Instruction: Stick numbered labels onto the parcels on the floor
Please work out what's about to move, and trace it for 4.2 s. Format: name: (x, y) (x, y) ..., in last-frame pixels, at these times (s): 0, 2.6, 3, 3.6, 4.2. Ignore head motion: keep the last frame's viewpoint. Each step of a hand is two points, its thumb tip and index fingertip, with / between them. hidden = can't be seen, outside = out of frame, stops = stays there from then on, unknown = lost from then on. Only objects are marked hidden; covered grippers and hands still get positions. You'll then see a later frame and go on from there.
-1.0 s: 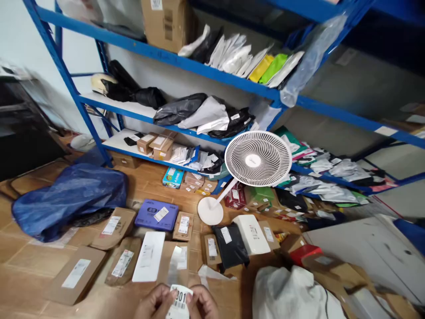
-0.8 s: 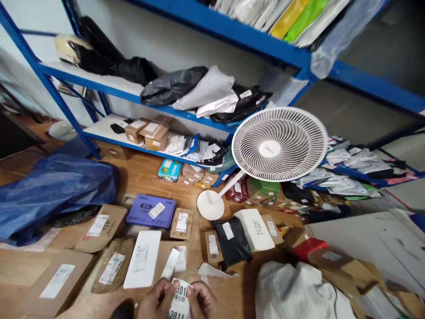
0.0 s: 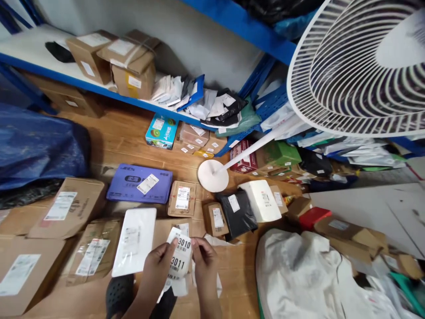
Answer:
strip of numbered labels: (178, 259) hidden (151, 246) (142, 245) (145, 243)
white number label 3010: (183, 244) (195, 208) (204, 203) stops
right hand: (193, 240)/(189, 243) (192, 210)/(195, 211) (150, 239)/(153, 236) (142, 231)/(148, 231) (147, 227)/(153, 225)

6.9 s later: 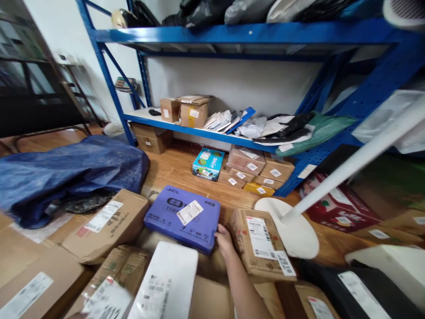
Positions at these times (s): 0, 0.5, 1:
strip of numbered labels: hidden (88, 315) outside
right hand: (213, 223)/(212, 224) (99, 302)/(114, 278) (71, 277)/(82, 281)

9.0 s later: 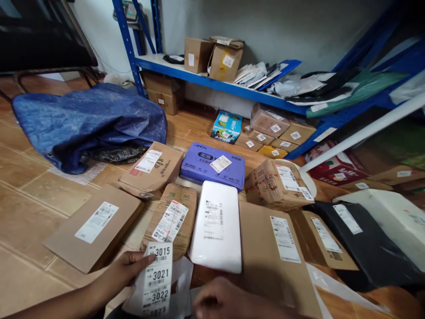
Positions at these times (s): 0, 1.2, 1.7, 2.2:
strip of numbered labels: (157, 282) (131, 289) (126, 276) (126, 269)
white number label 3022: (157, 296) hidden (127, 284) (128, 272)
right hand: (195, 289)/(191, 294) (168, 266)/(167, 268) unknown

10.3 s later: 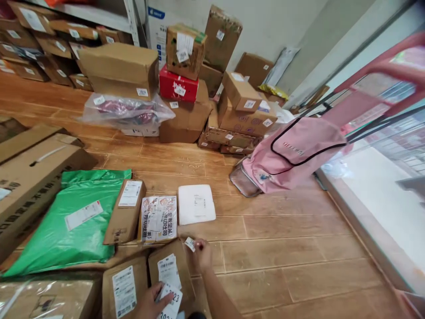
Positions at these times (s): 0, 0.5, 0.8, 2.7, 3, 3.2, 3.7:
strip of numbered labels: (169, 303) (159, 260) (153, 265) (149, 279) (137, 277) (129, 282) (127, 278)
left hand: (172, 289)/(168, 296) (164, 245)/(163, 244) (160, 240)/(161, 236) (145, 281)/(147, 282) (131, 273)/(138, 274) unknown

